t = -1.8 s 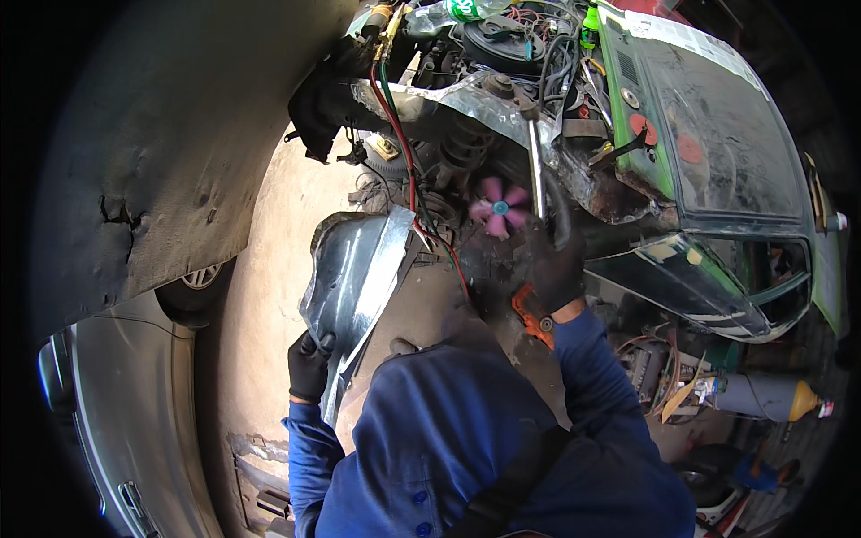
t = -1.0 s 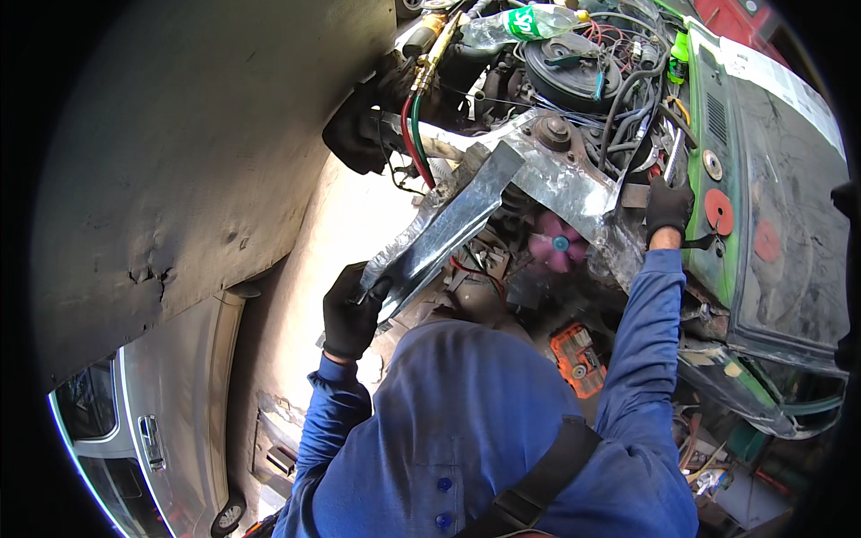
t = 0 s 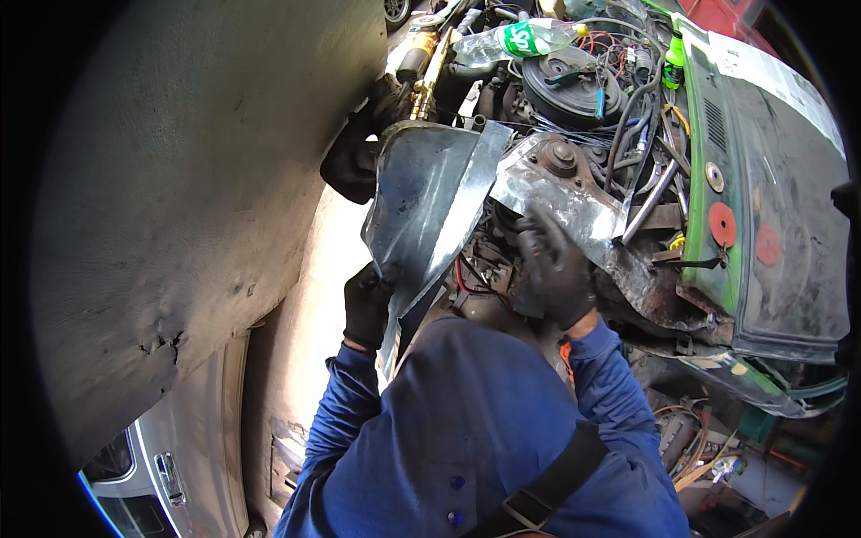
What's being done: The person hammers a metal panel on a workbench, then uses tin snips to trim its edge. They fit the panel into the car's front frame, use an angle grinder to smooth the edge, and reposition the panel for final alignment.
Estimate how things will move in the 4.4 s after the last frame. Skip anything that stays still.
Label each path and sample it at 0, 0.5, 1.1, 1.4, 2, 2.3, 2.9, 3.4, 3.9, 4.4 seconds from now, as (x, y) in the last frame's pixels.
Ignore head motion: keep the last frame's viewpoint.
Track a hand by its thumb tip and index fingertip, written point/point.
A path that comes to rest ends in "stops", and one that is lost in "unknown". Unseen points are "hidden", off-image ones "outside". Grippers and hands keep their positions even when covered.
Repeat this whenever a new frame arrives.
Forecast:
galvanized sheet metal panel: (424, 215) (458, 211) (444, 221) (382, 223) (316, 244) (307, 246) (311, 246) (319, 245) (339, 259) (337, 266)
tin snips with teal handles: (589, 77) (589, 77) (589, 77) (589, 77) (589, 77) (589, 77) (611, 70) (542, 155) (457, 302) (457, 335)
left hand: (395, 270)/(399, 267) (433, 264)/(438, 266) (400, 210)/(405, 194) (336, 209)/(340, 217) (272, 255)/(281, 247) (265, 258)/(273, 247) (270, 252)/(281, 246) (281, 252)/(286, 242) (301, 273)/(309, 265) (306, 289)/(310, 282)
right hand: (525, 238)/(536, 205) (462, 269)/(476, 215) (450, 291)/(465, 223) (543, 125)/(548, 100) (589, 91)/(605, 79) (594, 104)/(599, 100) (609, 73)/(603, 78) (575, 173)/(554, 153) (490, 352)/(473, 267) (495, 394)/(462, 302)

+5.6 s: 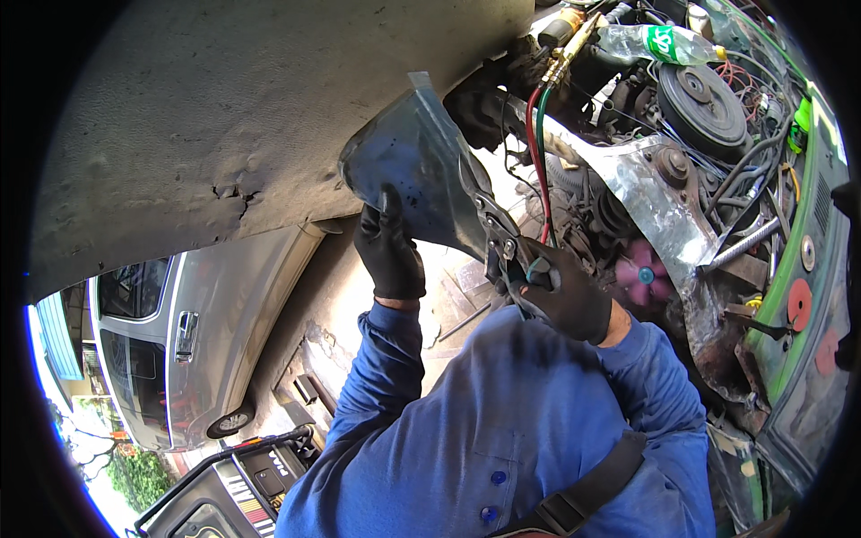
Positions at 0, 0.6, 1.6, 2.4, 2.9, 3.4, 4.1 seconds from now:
galvanized sheet metal panel: (420, 182) (417, 184) (407, 186) (412, 191) (410, 193) (404, 193) (397, 193)
tin snips with teal handles: (503, 242) (502, 245) (491, 253) (501, 265) (501, 261) (494, 257) (486, 258)
left hand: (386, 195)/(398, 193) (385, 203)/(393, 188) (378, 217)/(393, 204) (376, 211)/(395, 216) (376, 217)/(390, 203) (373, 221)/(387, 208) (369, 223)/(385, 217)
right hand: (517, 290)/(504, 245) (514, 297)/(505, 258) (500, 308)/(488, 269) (517, 315)/(505, 279) (513, 310)/(509, 267) (505, 307)/(499, 274) (487, 314)/(495, 262)

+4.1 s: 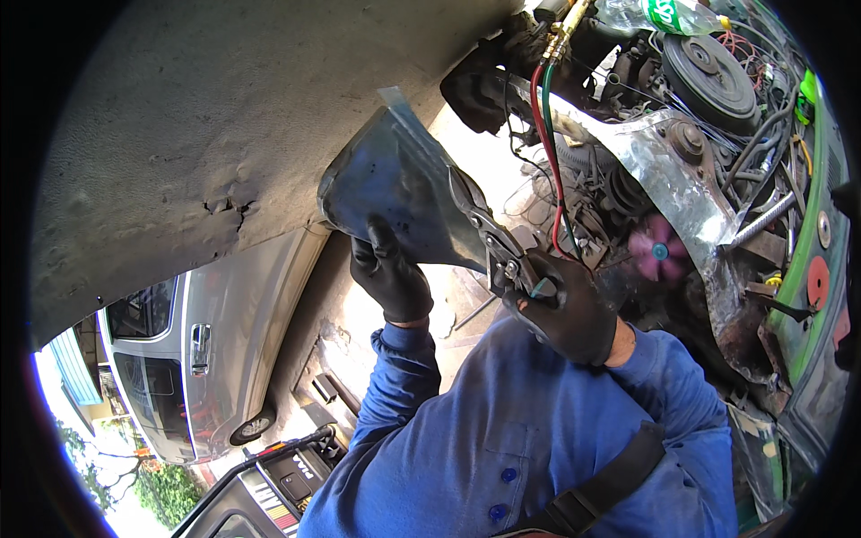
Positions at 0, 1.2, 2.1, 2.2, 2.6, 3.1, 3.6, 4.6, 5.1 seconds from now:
galvanized sheet metal panel: (401, 188) (408, 189) (398, 197) (402, 197) (396, 190) (400, 193) (404, 190) (443, 185) (456, 189)
tin snips with teal handles: (502, 250) (506, 246) (496, 250) (497, 248) (484, 259) (487, 256) (491, 267) (493, 270) (499, 268)
left hand: (373, 224)/(390, 215) (381, 218)/(399, 209) (377, 224)/(392, 220) (377, 225)/(392, 222) (371, 221)/(383, 222) (382, 228)/(395, 234) (384, 225)/(400, 226) (366, 181)/(373, 156) (374, 174)/(382, 152)
right hand: (507, 312)/(512, 255) (523, 302)/(505, 271) (503, 314)/(491, 268) (504, 314)/(491, 270) (507, 322)/(485, 287) (509, 315)/(487, 285) (513, 325)/(494, 292) (513, 324)/(501, 300) (518, 323)/(500, 292)

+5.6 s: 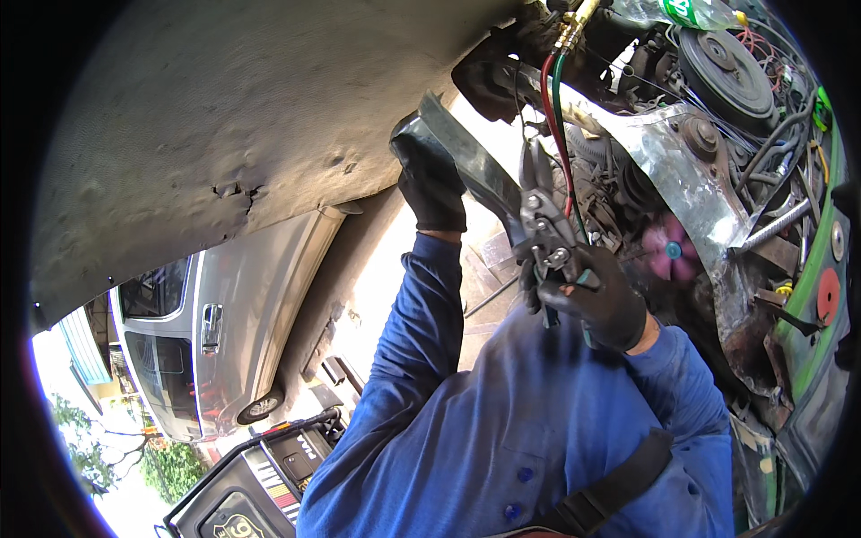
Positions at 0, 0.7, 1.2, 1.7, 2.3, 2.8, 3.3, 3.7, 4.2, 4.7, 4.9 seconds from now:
galvanized sheet metal panel: (471, 164) (473, 165) (486, 149) (480, 148) (509, 107) (518, 111) (531, 117) (552, 125) (571, 174) (587, 167) (575, 167)
tin snips with teal handles: (549, 235) (593, 268) (567, 264) (561, 249) (739, 117) (770, 108) (768, 88) (765, 88) stops
left hand: (394, 143)/(418, 133) (393, 135)/(423, 147) (405, 128)/(433, 122) (419, 111)/(453, 107) (463, 82)/(469, 81) (491, 99)/(482, 105) (506, 107)/(485, 115) (531, 97)/(530, 92) (578, 115)/(578, 115) (532, 188)/(538, 197) (521, 194)/(531, 202)
right hand: (544, 291)/(530, 270) (592, 331)/(582, 296) (568, 313)/(565, 261) (552, 294)/(569, 224) (706, 144)/(728, 111) (764, 64)/(754, 74) (755, 84)/(766, 95) (737, 66)/(753, 60) (602, 213)/(604, 183) (645, 165)/(636, 158) (720, 200)/(718, 187)

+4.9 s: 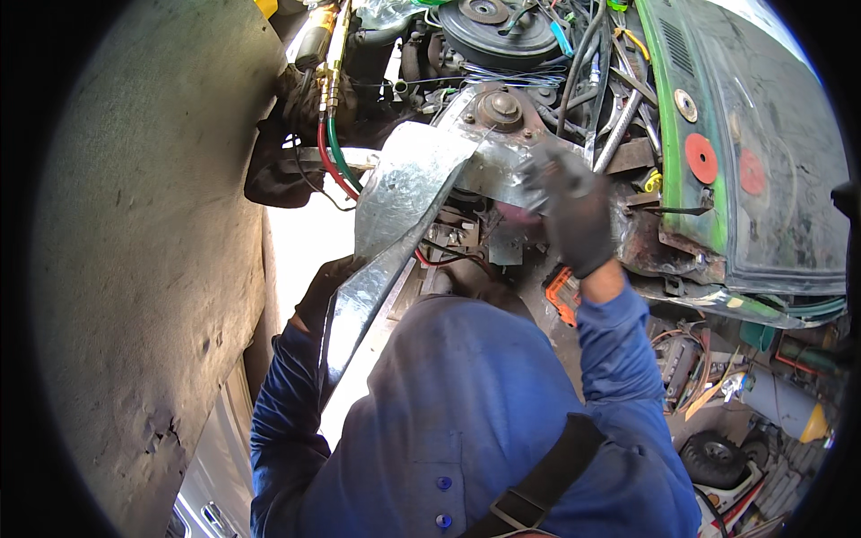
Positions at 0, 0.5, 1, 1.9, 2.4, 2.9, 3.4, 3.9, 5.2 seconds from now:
galvanized sheet metal panel: (397, 215) (397, 215) (397, 215) (394, 214) (404, 208) (386, 215) (396, 221) (415, 211) (416, 202)
hammer with steel handle: (620, 128) (624, 120) (633, 143) (537, 173) (595, 126) (635, 96) (628, 108) (607, 131) (630, 107)
left hand: (367, 274)/(379, 272) (368, 288)/(376, 271) (367, 272)/(377, 269) (366, 265)/(377, 265) (363, 260)/(372, 262) (345, 276)/(350, 285) (353, 279)/(349, 289) (362, 261)/(363, 268) (384, 261)/(391, 235)
right hand: (548, 166)/(540, 150) (608, 133)/(632, 121) (625, 162)/(634, 131) (566, 233)/(563, 175) (596, 167)/(599, 139) (623, 111)/(637, 84) (613, 111)/(626, 84) (560, 209)/(573, 172) (611, 129)/(638, 117)

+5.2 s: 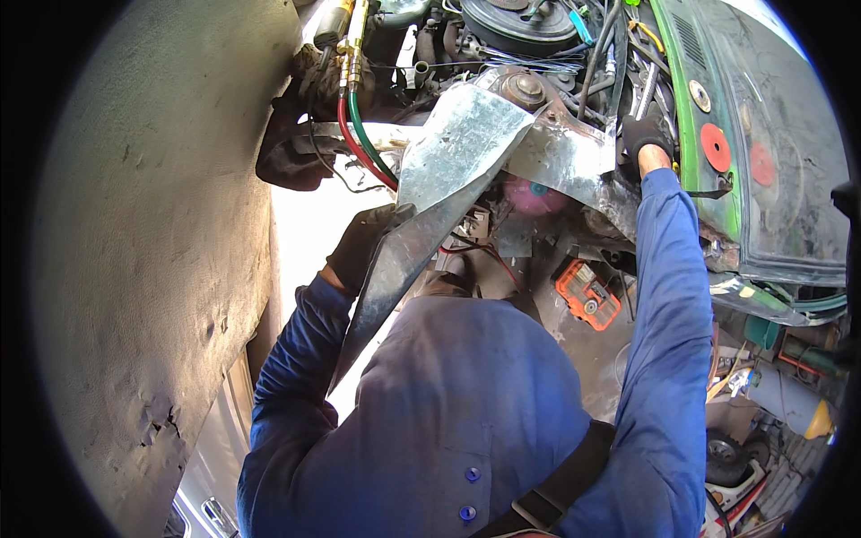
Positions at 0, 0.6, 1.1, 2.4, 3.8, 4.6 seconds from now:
galvanized sheet metal panel: (437, 182) (427, 156) (434, 147) (449, 111) (410, 152) (379, 177)
hammer with steel handle: (646, 97) (651, 95) (569, 179) (586, 117) (662, 114) (652, 94)
left hand: (403, 242)/(411, 215) (399, 204)/(401, 213) (407, 187)/(403, 195) (437, 129)/(416, 136) (370, 163)/(395, 157) (360, 237)/(359, 237)
right hand: (627, 118)/(652, 107) (634, 107)/(642, 115) (587, 223)/(581, 183) (594, 173)/(592, 128) (646, 130)/(664, 115) (641, 97)/(655, 84)

